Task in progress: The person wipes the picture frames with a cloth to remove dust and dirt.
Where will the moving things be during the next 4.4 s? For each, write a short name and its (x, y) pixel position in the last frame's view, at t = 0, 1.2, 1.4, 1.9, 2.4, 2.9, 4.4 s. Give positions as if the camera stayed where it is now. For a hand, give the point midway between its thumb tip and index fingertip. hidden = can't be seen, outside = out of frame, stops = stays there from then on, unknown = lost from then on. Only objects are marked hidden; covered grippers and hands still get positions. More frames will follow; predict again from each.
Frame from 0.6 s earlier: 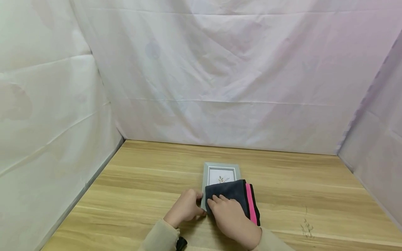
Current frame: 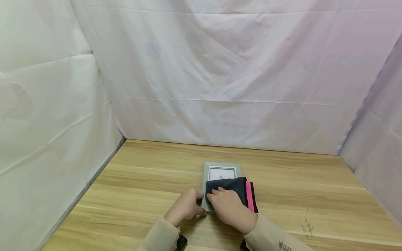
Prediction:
dark gray and pink cloth: (232, 193) (227, 177) (227, 175) (226, 172) (224, 172) (224, 173) (227, 182)
right hand: (212, 203) (209, 182) (209, 179) (210, 171) (207, 176) (207, 178) (209, 191)

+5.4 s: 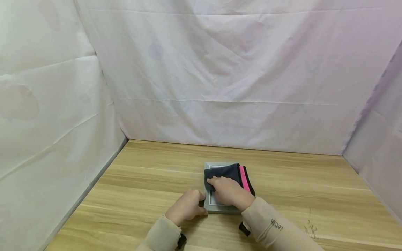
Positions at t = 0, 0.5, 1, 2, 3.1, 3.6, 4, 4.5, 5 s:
dark gray and pink cloth: (229, 180) (228, 178) (227, 175) (227, 171) (227, 174) (227, 178) (228, 182) (230, 186) (233, 190)
right hand: (211, 188) (211, 185) (210, 181) (210, 175) (210, 180) (210, 184) (211, 188) (212, 194) (216, 201)

